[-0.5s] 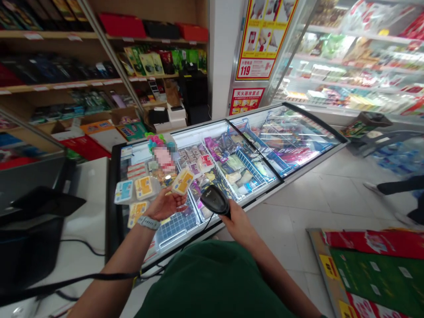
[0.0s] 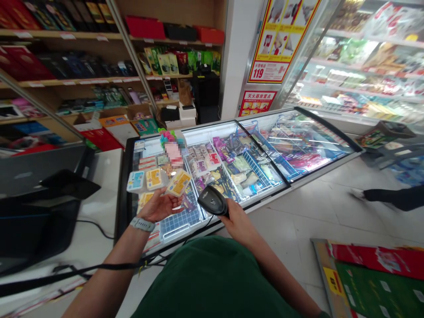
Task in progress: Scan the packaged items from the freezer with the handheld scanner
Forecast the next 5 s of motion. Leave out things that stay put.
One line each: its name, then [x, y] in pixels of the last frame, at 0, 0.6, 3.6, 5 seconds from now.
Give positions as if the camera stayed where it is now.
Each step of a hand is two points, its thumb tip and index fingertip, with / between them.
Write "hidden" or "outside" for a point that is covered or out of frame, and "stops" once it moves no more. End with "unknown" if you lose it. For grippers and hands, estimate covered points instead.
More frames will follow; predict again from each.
black handheld barcode scanner: [213, 201] [212, 203] [233, 200] [207, 205]
clear box with yellow label: [179, 184] [180, 187] [146, 202] [146, 202]
right hand: [221, 214]/[220, 210] [221, 216]/[220, 211] [236, 213]/[236, 207] [216, 216]/[214, 212]

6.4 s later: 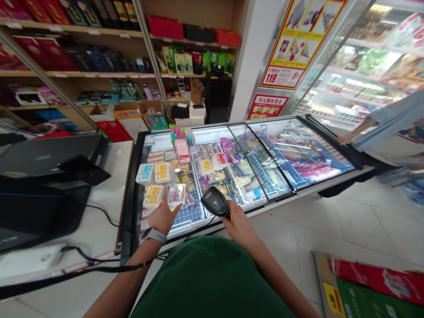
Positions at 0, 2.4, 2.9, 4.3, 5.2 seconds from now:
black handheld barcode scanner: [215, 202] [239, 198] [218, 196] [209, 199] [212, 199]
clear box with yellow label: [207, 165] [206, 168] [189, 177] [169, 191] [172, 190]
left hand: [179, 202]/[164, 194] [207, 175]/[199, 171] [185, 188]/[178, 175] [173, 200]/[162, 195] [174, 202]/[162, 191]
right hand: [224, 215]/[222, 209] [241, 210]/[242, 205] [224, 209]/[223, 203] [217, 211]/[215, 206] [219, 211]/[217, 205]

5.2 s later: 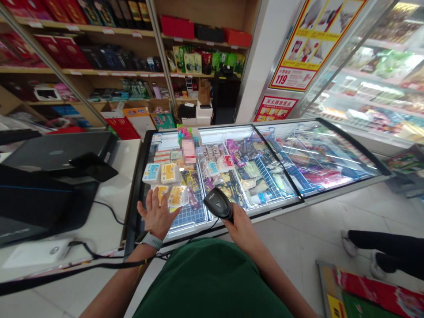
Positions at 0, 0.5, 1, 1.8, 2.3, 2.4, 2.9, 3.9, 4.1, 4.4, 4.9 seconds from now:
black handheld barcode scanner: [219, 204] [237, 204] [251, 210] [249, 204] [241, 200] [240, 200] [225, 203] [217, 207] stops
clear box with blue label: [213, 167] [213, 167] [213, 167] [210, 167] [208, 169] [206, 169] [189, 176] [185, 179] [185, 179] [178, 182] [176, 195]
left hand: [180, 204]/[168, 193] [209, 181]/[201, 172] [222, 173]/[207, 166] [212, 174]/[203, 168] [203, 176]/[200, 165] [200, 178]/[196, 166] [184, 186]/[176, 174] [180, 190]/[171, 179] [180, 190]/[172, 180] [179, 194]/[166, 185] [178, 204]/[166, 200]
right hand: [226, 217]/[224, 211] [242, 218]/[242, 212] [253, 223]/[253, 215] [250, 217]/[250, 210] [245, 214]/[245, 208] [244, 213]/[243, 207] [232, 218]/[231, 210] [226, 221]/[223, 214] stops

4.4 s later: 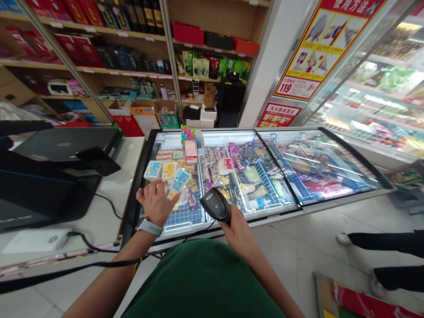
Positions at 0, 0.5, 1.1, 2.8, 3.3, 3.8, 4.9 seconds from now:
black handheld barcode scanner: [216, 206] [216, 206] [231, 201] [252, 208] [245, 205] [231, 205] [211, 208]
clear box with blue label: [179, 180] [175, 193] hidden hidden hidden [176, 192] [176, 192]
clear box with pink-red label: [228, 164] [228, 164] [228, 164] hidden hidden [194, 176] [184, 184]
left hand: [178, 192]/[167, 182] [177, 202]/[166, 197] [195, 183]/[187, 174] unknown
right hand: [223, 219]/[221, 212] [223, 219]/[221, 212] [236, 215]/[235, 211] [251, 225]/[255, 219] [244, 222]/[248, 217] [233, 220]/[235, 215] [218, 223]/[217, 218]

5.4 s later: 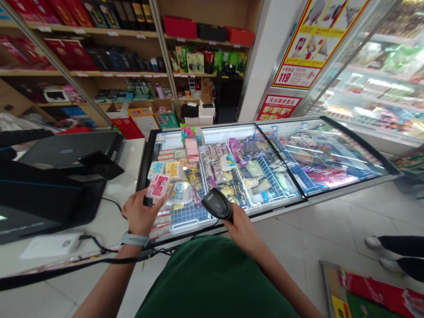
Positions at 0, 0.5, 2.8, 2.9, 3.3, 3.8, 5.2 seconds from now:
black handheld barcode scanner: [217, 204] [216, 204] [250, 203] [249, 203] [235, 204] [218, 209] [220, 204]
clear box with blue label: [228, 161] [228, 161] hidden hidden [202, 177] [186, 186] [179, 192]
right hand: [224, 218]/[224, 213] [224, 218]/[222, 211] [252, 218]/[252, 211] [251, 217]/[251, 211] [240, 219]/[240, 211] [227, 223]/[226, 218] [228, 218]/[226, 211]

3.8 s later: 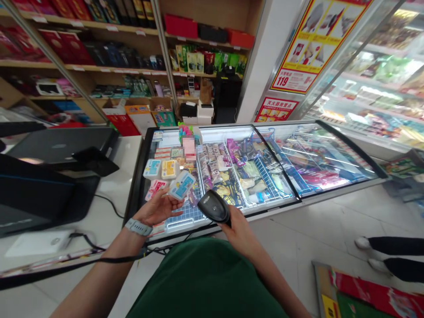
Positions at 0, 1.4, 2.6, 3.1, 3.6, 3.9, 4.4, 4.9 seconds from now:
black handheld barcode scanner: [214, 208] [216, 203] [242, 204] [253, 205] [251, 190] [224, 187] [197, 194] [199, 194]
clear box with blue label: [182, 185] [176, 190] stops
clear box with purple label: [224, 163] [224, 163] [224, 163] [215, 164] [202, 166] [191, 167] [164, 183] [153, 180]
left hand: [170, 187]/[182, 196] [180, 200]/[167, 193] [235, 164]/[219, 156] [232, 163]/[225, 158] unknown
right hand: [222, 221]/[221, 216] [223, 216]/[222, 210] [243, 217]/[244, 211] [252, 217]/[253, 210] [251, 203]/[252, 197] [228, 200]/[227, 193] [205, 207]/[205, 201] [207, 207]/[205, 201]

